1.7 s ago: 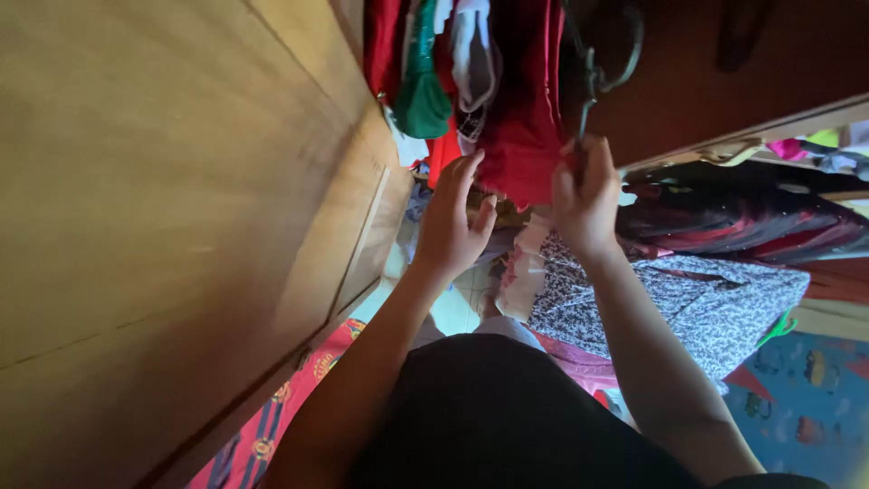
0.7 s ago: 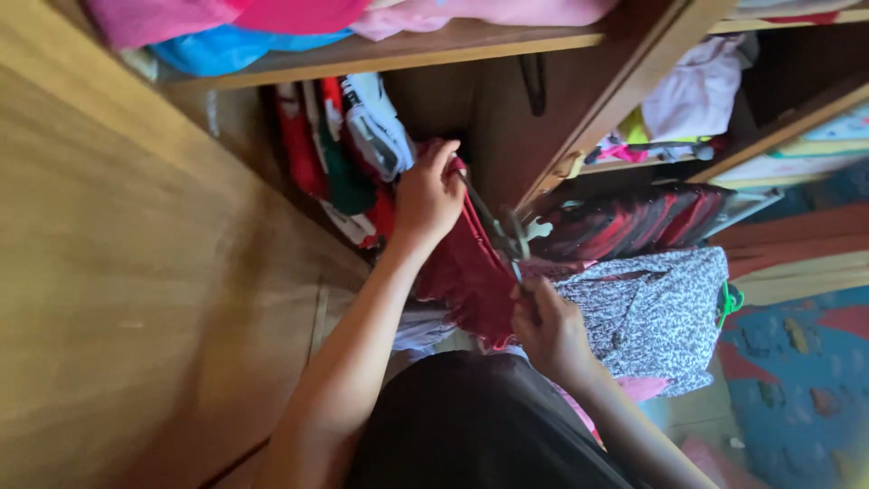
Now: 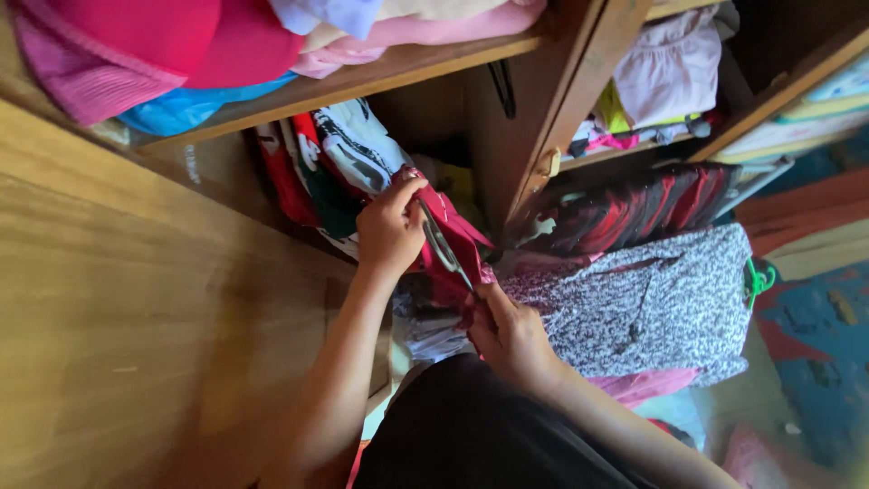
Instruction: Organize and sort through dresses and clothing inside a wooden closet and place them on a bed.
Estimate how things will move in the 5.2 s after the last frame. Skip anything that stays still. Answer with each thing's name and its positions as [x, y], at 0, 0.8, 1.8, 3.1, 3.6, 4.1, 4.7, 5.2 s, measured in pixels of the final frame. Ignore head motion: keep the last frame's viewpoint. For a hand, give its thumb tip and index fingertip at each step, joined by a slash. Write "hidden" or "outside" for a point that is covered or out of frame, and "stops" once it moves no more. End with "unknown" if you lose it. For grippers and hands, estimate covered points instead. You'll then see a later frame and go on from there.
dark red floral dress on a hanger: [452, 251] [477, 295] [490, 274] [435, 403] [456, 411] [453, 408] [455, 409] [475, 432]
left hand: [416, 199]/[422, 177] [462, 232]/[458, 224] [451, 244]/[443, 223] [416, 325]/[378, 259] [441, 350]/[415, 307] [422, 367]/[392, 329] [420, 377]/[391, 340] [475, 402]/[453, 365]
right hand: [476, 319]/[474, 295] [521, 291]/[508, 276] [556, 228]/[556, 210] [448, 429]/[455, 398] [477, 463]/[491, 438] [501, 457]/[509, 440] [503, 444]/[509, 439] [486, 469]/[511, 423]

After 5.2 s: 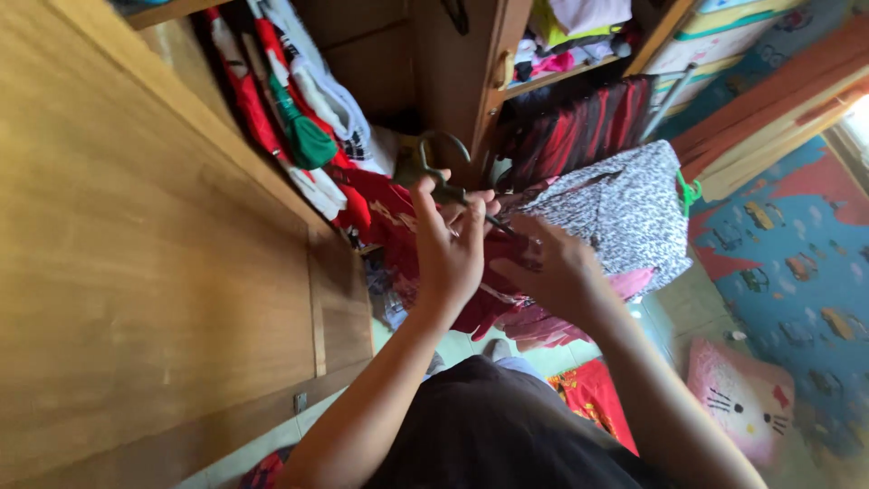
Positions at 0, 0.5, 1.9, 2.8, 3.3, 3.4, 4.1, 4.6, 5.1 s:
dark red floral dress on a hanger: [482, 272] [491, 253] [658, 224] [625, 205] [600, 210] stops
left hand: [478, 201]/[454, 175] [427, 174]/[432, 128] [717, 130]/[720, 129] [610, 216]/[619, 191] [597, 221]/[605, 201] [594, 225]/[600, 202] [451, 276]/[445, 241] [433, 229]/[414, 191] [440, 179]/[417, 151]
right hand: [497, 261]/[512, 219] [541, 250]/[545, 244] [750, 242]/[753, 234] [635, 222]/[663, 211] [614, 230]/[631, 221] [610, 230]/[629, 219] [523, 255]/[523, 235] [465, 226]/[466, 182] [470, 179]/[461, 143]

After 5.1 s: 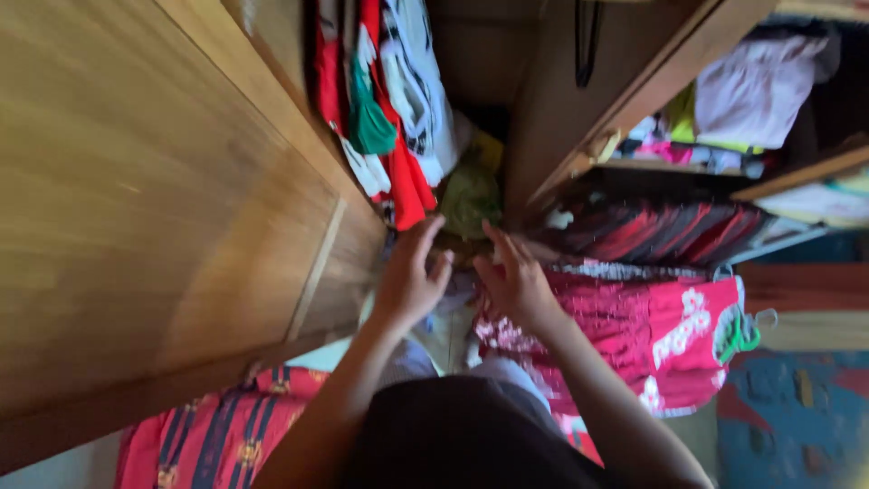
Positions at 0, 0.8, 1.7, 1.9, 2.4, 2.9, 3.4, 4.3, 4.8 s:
white dress with black plaid vest on a hanger: [418, 95] [418, 95] [418, 95] [431, 91] [430, 99] [433, 111] [433, 104] [419, 100] [440, 114]
left hand: [449, 254]/[440, 218] [368, 194]/[352, 153] [413, 17]/outside [406, 5]/[399, 2] [402, 15]/[399, 14] [402, 11]/[398, 7] [413, 16]/[406, 19] [384, 2]/[378, 13] [430, 111]/[420, 109]
right hand: [481, 265]/[490, 225] [405, 210]/[419, 178] [435, 141]/[443, 115] [440, 141]/[448, 117] [458, 164]/[465, 142] [457, 163]/[464, 140] [459, 168]/[465, 146] [466, 170]/[472, 149] [469, 176]/[477, 152]

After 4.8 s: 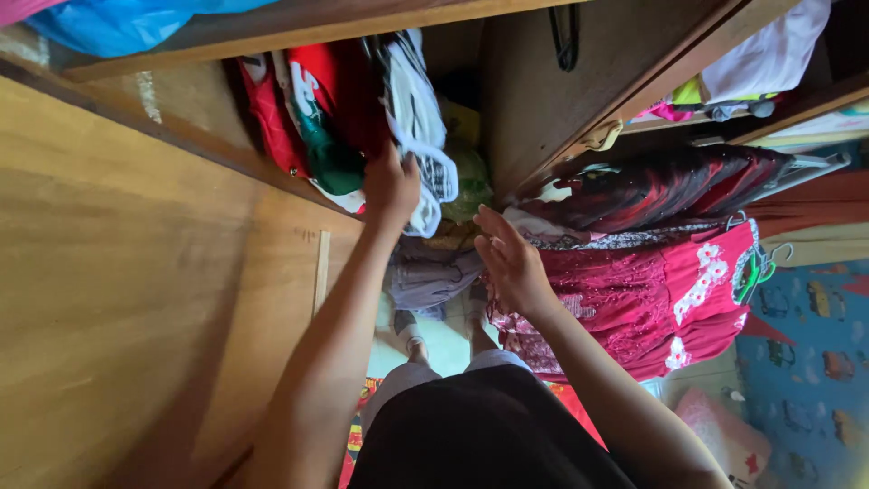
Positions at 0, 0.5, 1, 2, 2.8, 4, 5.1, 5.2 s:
white dress with black plaid vest on a hanger: [418, 133] [405, 199] [432, 249] [418, 336] [463, 344] [448, 307] [461, 343] [460, 338]
left hand: [413, 154]/[400, 151] [359, 260]/[356, 257] [365, 311]/[359, 300] [325, 319]/[304, 274] [410, 287]/[380, 220] [529, 350]/[534, 336] [467, 318]/[456, 294] [470, 324]/[460, 300]
right hand: [479, 243]/[483, 208] [482, 225]/[499, 175] [465, 223]/[487, 219] [491, 304]/[509, 273] [535, 316]/[557, 282] [541, 301]/[541, 280] [557, 335]/[579, 297] [565, 311]/[580, 291]

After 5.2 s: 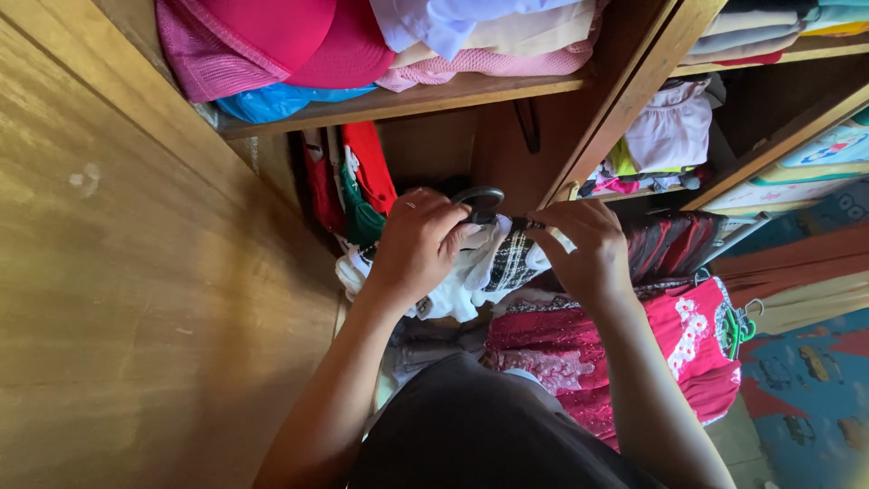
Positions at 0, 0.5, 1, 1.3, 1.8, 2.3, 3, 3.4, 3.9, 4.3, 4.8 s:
white dress with black plaid vest on a hanger: [468, 269] [470, 273] [463, 277] [463, 277] [462, 281] [464, 289] [474, 281] [474, 278] stops
left hand: [472, 228]/[465, 214] [470, 225]/[461, 211] [463, 224]/[456, 213] [460, 232]/[451, 220] [462, 235]/[455, 222] [468, 238]/[472, 224] [385, 212]/[384, 203] [405, 216]/[404, 213] [409, 219]/[405, 214] [396, 222]/[395, 213] [414, 224]/[411, 220]
right hand: [532, 232]/[537, 213] [542, 222]/[547, 216] [543, 223]/[547, 216] [534, 237]/[545, 216] [505, 236]/[510, 225] [497, 263]/[506, 203] [526, 232]/[528, 218] [526, 236]/[523, 218] [523, 235]/[521, 220] [529, 226]/[529, 211] [530, 221]/[527, 205]

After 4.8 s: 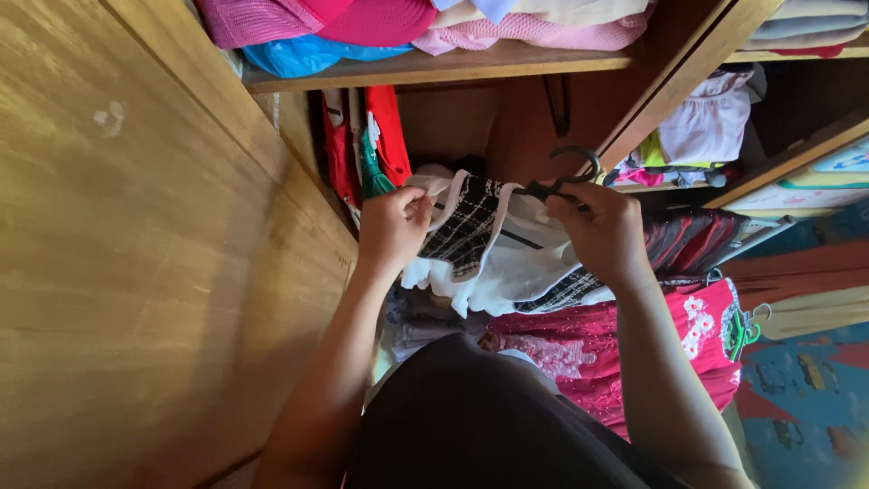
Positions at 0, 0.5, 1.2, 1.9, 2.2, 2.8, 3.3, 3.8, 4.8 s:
white dress with black plaid vest on a hanger: [492, 251] [493, 252] [489, 255] [493, 248] [486, 255] [480, 244] [489, 241] [484, 222] [490, 231]
left hand: [430, 197]/[427, 193] [393, 192]/[394, 186] [410, 192]/[409, 188] [391, 193]/[388, 191] [387, 179]/[385, 179] [383, 165]/[378, 162] [387, 163]/[385, 157] [426, 198]/[428, 200] [431, 203]/[433, 204]
right hand: [552, 202]/[550, 186] [551, 205]/[552, 188] [553, 204]/[552, 186] [565, 199]/[560, 188] [557, 205]/[560, 192] [553, 196]/[561, 182] [561, 188]/[560, 175] [562, 181]/[564, 170] [567, 181]/[562, 166]

